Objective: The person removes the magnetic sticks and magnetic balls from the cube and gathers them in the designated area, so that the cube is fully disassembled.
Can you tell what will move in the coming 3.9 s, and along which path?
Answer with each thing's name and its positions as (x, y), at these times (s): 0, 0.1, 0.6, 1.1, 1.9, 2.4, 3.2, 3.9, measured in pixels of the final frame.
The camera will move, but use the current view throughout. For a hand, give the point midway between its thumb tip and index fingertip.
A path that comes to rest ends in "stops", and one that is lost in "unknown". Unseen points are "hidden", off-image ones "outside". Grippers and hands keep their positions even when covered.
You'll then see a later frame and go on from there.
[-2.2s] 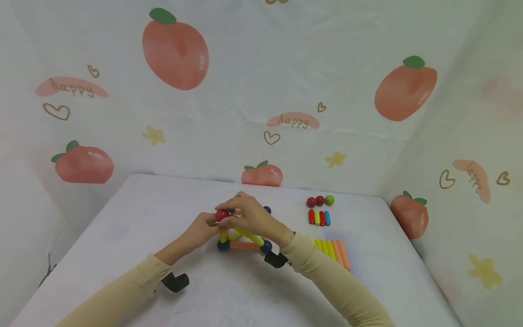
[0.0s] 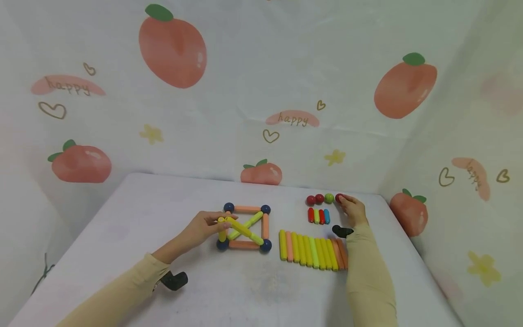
red magnetic ball: (339, 198) (340, 197) (339, 198) (334, 198) (321, 192) stops
long yellow magnetic stick: (239, 227) (239, 227) (239, 227) (239, 227) (239, 227) (239, 227) (240, 223) (278, 225)
left hand: (231, 223) (231, 223) (232, 222) (232, 222) (232, 222) (230, 230) (230, 236) (229, 235)
right hand: (340, 196) (341, 196) (340, 196) (339, 198) (338, 193) (272, 189) (236, 226) (273, 220)

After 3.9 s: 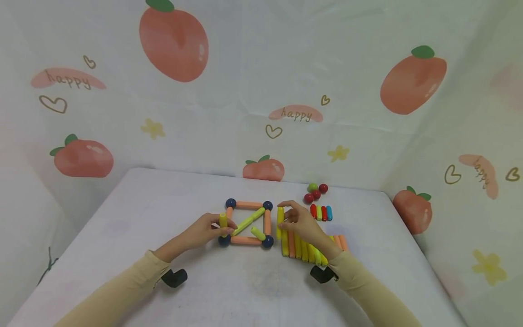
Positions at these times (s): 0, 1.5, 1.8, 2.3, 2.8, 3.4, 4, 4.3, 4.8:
long yellow magnetic stick: (280, 223) (279, 240) stops
short lime magnetic stick: (258, 233) (258, 233) (258, 233) (256, 232) (280, 211) (340, 208) (337, 213) stops
right hand: (276, 216) (273, 232) (270, 224) (252, 235) (276, 210) (337, 204) (335, 209) stops

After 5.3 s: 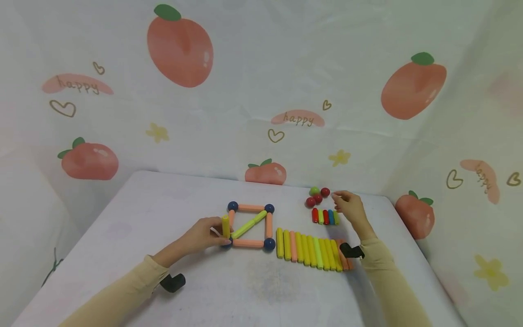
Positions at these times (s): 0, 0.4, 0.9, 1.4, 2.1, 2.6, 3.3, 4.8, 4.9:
long yellow magnetic stick: (226, 227) (226, 227) (225, 229) (273, 214) (274, 235) (275, 240) stops
left hand: (227, 239) (225, 242) (226, 240) (222, 242) (216, 241) stops

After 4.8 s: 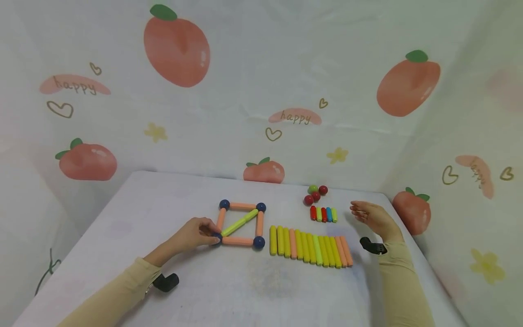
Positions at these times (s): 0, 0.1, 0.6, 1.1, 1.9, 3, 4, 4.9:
dark blue magnetic ball: (259, 243) (259, 243) (259, 243) (261, 241) (262, 239) (262, 239) (261, 237) (304, 190)
right hand: (352, 203) (354, 209) (364, 210) (364, 209) (362, 210) (256, 244) (254, 242) (305, 191)

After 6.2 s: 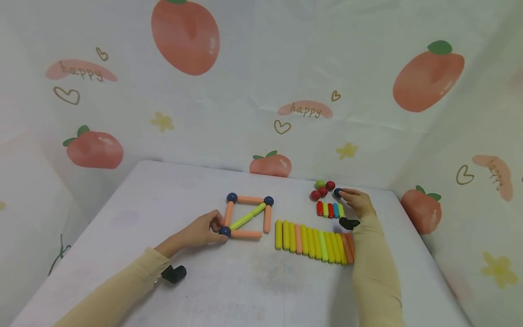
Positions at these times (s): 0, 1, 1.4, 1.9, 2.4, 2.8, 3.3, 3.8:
long orange magnetic stick: (247, 234) (247, 234) (245, 234) (243, 235) (245, 238) (266, 232) (349, 230) (360, 248)

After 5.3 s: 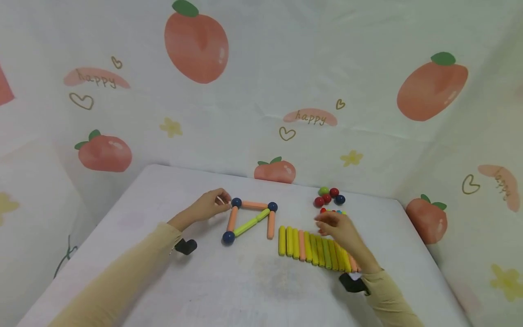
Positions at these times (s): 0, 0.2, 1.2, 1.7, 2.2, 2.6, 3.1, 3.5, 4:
dark blue magnetic ball: (228, 238) (228, 238) (255, 241) (258, 240) (258, 240) (258, 239) (257, 239) (267, 234) (310, 192)
magnetic stick-and-ball cube frame: (251, 222) (251, 221) (234, 221) stops
left hand: (228, 207) (236, 200) (211, 234) (210, 241) stops
right hand: (314, 225) (263, 232) (246, 243) (248, 242) (250, 243) (250, 241) (250, 241) (257, 233) (308, 193)

